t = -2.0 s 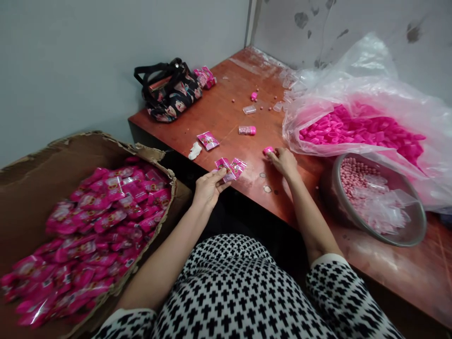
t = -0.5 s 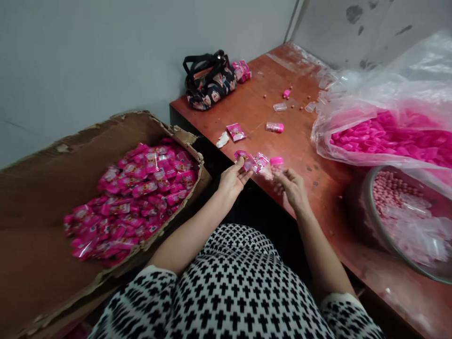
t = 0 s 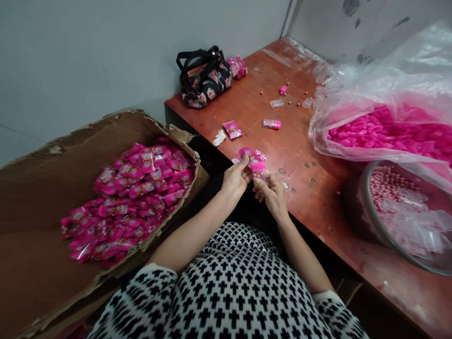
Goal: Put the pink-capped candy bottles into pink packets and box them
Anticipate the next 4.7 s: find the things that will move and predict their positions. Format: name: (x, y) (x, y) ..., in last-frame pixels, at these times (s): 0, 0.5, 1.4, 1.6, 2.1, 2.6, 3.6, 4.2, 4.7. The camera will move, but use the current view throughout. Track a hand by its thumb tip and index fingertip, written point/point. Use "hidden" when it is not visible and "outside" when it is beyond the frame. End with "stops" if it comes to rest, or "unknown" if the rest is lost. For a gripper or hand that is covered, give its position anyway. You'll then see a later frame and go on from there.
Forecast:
pink printed packet: (247, 157) (255, 153) (242, 157) (183, 145) hidden hidden hidden hidden hidden
pink-capped candy bottle: (272, 124) (272, 124) (272, 124) (272, 124) (272, 124) (272, 124) (268, 120) (273, 127) (251, 170)
pink printed packet: hidden hidden hidden (250, 159) (250, 159) (255, 167) (244, 153) (234, 151) (235, 155)
left hand: (249, 155)/(249, 158) (262, 162)/(260, 166) (243, 166)/(244, 169) (197, 152)/(210, 154) (246, 163)/(248, 160) (251, 158)/(253, 161) (247, 160)/(242, 167) (237, 154)/(235, 157) (237, 150)/(237, 154)
right hand: (258, 178)/(258, 178) (258, 178)/(259, 176) (254, 173)/(257, 173) (260, 171)/(259, 173) (262, 169)/(261, 174) (260, 162)/(264, 155) (270, 115)/(274, 118) (274, 133)/(276, 137) (252, 178)/(251, 178)

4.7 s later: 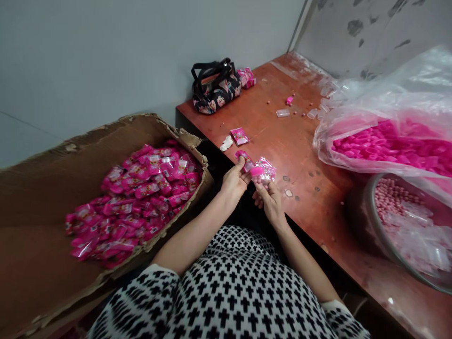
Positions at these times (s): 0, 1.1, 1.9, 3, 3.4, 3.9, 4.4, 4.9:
pink-capped candy bottle: (258, 176) (261, 180) (264, 178) (261, 184) (263, 183) (261, 185) (257, 188) hidden
pink printed packet: (244, 161) (260, 162) (268, 162) (259, 166) (267, 167) (260, 168) (262, 171) (252, 174)
left hand: (244, 156)/(244, 160) (265, 172)/(260, 175) (265, 173)/(263, 177) (262, 171)/(257, 176) (262, 177)/(259, 184) (261, 176)/(259, 183) (259, 179)/(257, 186) (251, 182)/(250, 189)
right hand: (258, 184)/(256, 184) (257, 186)/(256, 190) (262, 183)/(258, 188) (256, 189)/(256, 194) (262, 189)/(256, 191) (254, 190)/(254, 196) (262, 191)/(255, 191) (254, 188)/(253, 192)

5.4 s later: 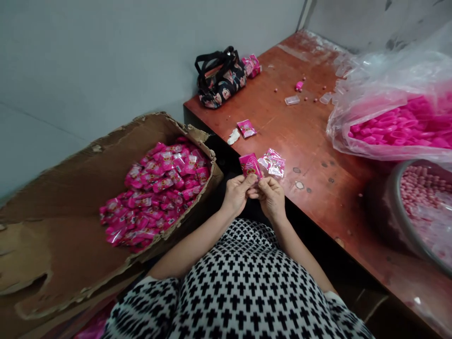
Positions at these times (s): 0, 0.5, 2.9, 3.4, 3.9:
right hand: (260, 181)/(260, 185) (257, 180)/(258, 184) (354, 200)/(350, 188) (352, 217)/(341, 206) (356, 193)/(352, 181)

